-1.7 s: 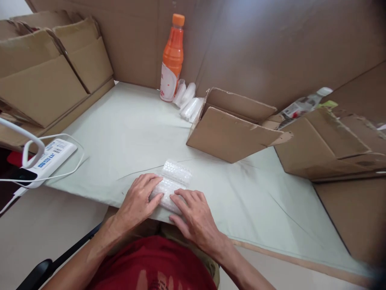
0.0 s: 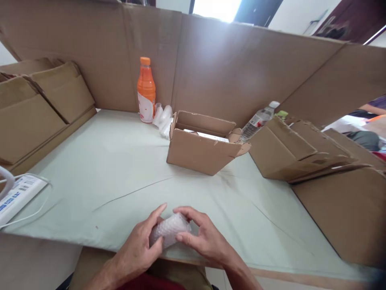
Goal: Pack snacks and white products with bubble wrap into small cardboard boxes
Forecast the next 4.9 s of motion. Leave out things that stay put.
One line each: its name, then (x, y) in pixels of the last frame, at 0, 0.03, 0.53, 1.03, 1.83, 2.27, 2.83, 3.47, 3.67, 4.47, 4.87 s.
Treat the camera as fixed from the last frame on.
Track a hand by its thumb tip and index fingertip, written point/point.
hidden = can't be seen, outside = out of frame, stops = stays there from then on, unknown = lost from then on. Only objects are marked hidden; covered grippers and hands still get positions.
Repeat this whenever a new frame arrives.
bubble wrap sheet: (171, 229) (172, 230) (254, 155) (191, 126) (181, 137) (180, 138) (180, 140) (117, 154) hidden hidden hidden
small cardboard box with white product: (202, 147) (202, 147) (198, 146) (205, 147) (200, 149) (202, 151) (205, 148) (133, 139) (109, 125) (95, 103) (93, 108)
left hand: (158, 238)/(166, 206) (159, 239)/(169, 208) (174, 163)/(169, 143) (175, 170)/(173, 149) (174, 169)/(174, 150) (175, 170)/(174, 150) (177, 174)/(174, 152) (130, 190)/(113, 170) (114, 156)/(102, 146) (104, 131)/(102, 126) (105, 135)/(104, 130)
right hand: (176, 233)/(174, 216) (178, 234)/(175, 221) (266, 148)/(266, 138) (196, 119)/(197, 119) (180, 137)/(186, 141) (180, 133)/(185, 136) (221, 169)/(222, 164) (150, 147)/(155, 130) (120, 145)/(127, 125) (102, 126)/(108, 120) (109, 152)/(111, 143)

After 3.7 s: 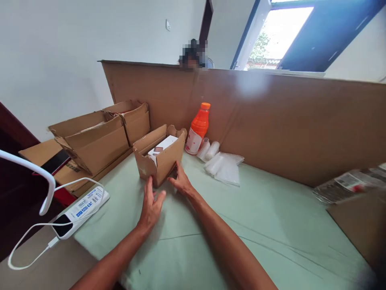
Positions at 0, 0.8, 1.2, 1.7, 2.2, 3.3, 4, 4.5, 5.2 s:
small cardboard box with white product: (160, 156) (150, 132) (147, 135) stops
small cardboard box with red snack packs: (365, 230) (365, 230) (365, 230) (365, 230) (365, 230) (229, 244) (185, 195) (185, 206) (179, 191)
bubble wrap sheet: hidden hidden hidden hidden hidden hidden hidden (217, 169) (298, 239)
left hand: (161, 190)/(151, 176) (154, 160)/(152, 154) (153, 163)/(152, 158) (175, 191)/(173, 184) outside (223, 284)/(208, 237) (178, 209)/(169, 192) (171, 206)/(163, 199) (172, 211)/(164, 195)
right hand: (166, 177)/(174, 158) (151, 153)/(156, 147) (154, 181)/(156, 171) (257, 256)/(257, 238) (301, 284)/(291, 265) outside (247, 245)/(230, 230) (223, 167)/(216, 166) (335, 283)/(320, 268)

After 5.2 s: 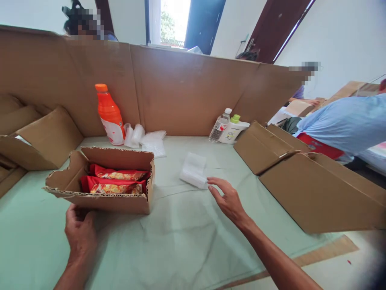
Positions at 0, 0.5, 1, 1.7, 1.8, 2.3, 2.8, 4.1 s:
small cardboard box with red snack packs: (107, 184) (107, 181) (125, 171) (141, 153) stops
bubble wrap sheet: (194, 171) (178, 190) (178, 190) (180, 195) (178, 197) (164, 266) (164, 254) (151, 263)
left hand: (95, 209)/(84, 199) (94, 207)/(83, 197) (107, 196)/(101, 188) (129, 226)/(120, 209) (132, 243)/(124, 216) (145, 279)/(148, 244) (147, 277)/(143, 236) (134, 283)/(141, 251)
right hand: (209, 184)/(205, 180) (204, 201)/(200, 193) (150, 198)/(157, 172) (173, 207)/(168, 201) (166, 222)/(159, 219) (178, 275)/(172, 261) outside/(158, 284) (169, 272)/(162, 261)

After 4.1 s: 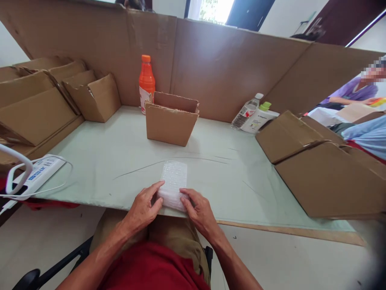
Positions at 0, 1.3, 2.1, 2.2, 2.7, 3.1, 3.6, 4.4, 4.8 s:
small cardboard box with red snack packs: (171, 119) (171, 119) (172, 125) (166, 134) (161, 151) (161, 147) (159, 139) (134, 130) (86, 127)
bubble wrap sheet: (173, 186) (176, 190) (198, 185) (209, 187) (185, 134) (163, 150) (167, 150) hidden hidden
left hand: (159, 197)/(164, 182) (170, 193)/(169, 172) (153, 128)/(161, 130) (147, 137)/(156, 137) (136, 164)/(148, 163) (137, 157)/(147, 157) (123, 155)/(116, 138) (118, 159)/(105, 150) (96, 159)/(75, 154)
right hand: (184, 198)/(179, 191) (181, 197)/(177, 183) (201, 187)/(194, 184) (210, 188)/(203, 184) (186, 140)/(183, 135) (166, 150)/(166, 152) (206, 138)/(203, 136) (149, 138)/(152, 137) (106, 132)/(110, 120)

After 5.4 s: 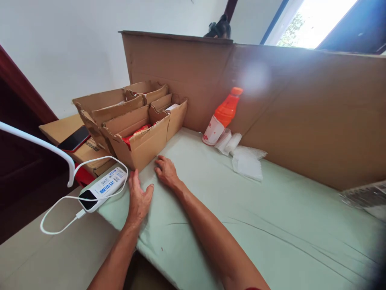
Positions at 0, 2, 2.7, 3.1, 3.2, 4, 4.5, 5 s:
cardboard box with white product carton: hidden hidden (307, 270) (267, 224) (253, 215) (242, 210) (237, 207) (259, 218)
bubble wrap sheet: hidden (262, 171) (262, 171) (262, 171) (262, 171) (303, 190) (340, 265) (372, 278)
left hand: (151, 182)/(138, 169) outside (225, 267)/(222, 225) (211, 224)/(205, 208) (205, 216)/(199, 201) (204, 218)/(197, 204) (204, 220)/(197, 208) (209, 221)/(201, 212)

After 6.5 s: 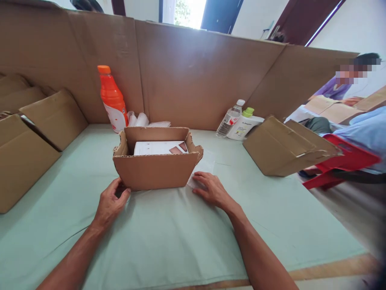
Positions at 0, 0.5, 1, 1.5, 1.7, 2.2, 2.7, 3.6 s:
bubble wrap sheet: (203, 169) (192, 210) (189, 226) (188, 230) (182, 237) (174, 230) (163, 272) (177, 165)
left hand: (130, 188)/(129, 181) (140, 239)/(145, 218) (172, 231)/(174, 208) (171, 254)/(183, 229) (169, 246)/(175, 225) (154, 246)/(149, 221) (161, 264)/(158, 218) (112, 185)/(117, 178)
right hand: (195, 187)/(191, 178) (198, 230)/(191, 231) (215, 244)/(211, 244) (195, 250)/(187, 250) (202, 252)/(197, 243) (184, 245)/(176, 237) (169, 272)/(167, 250) (193, 162)/(196, 152)

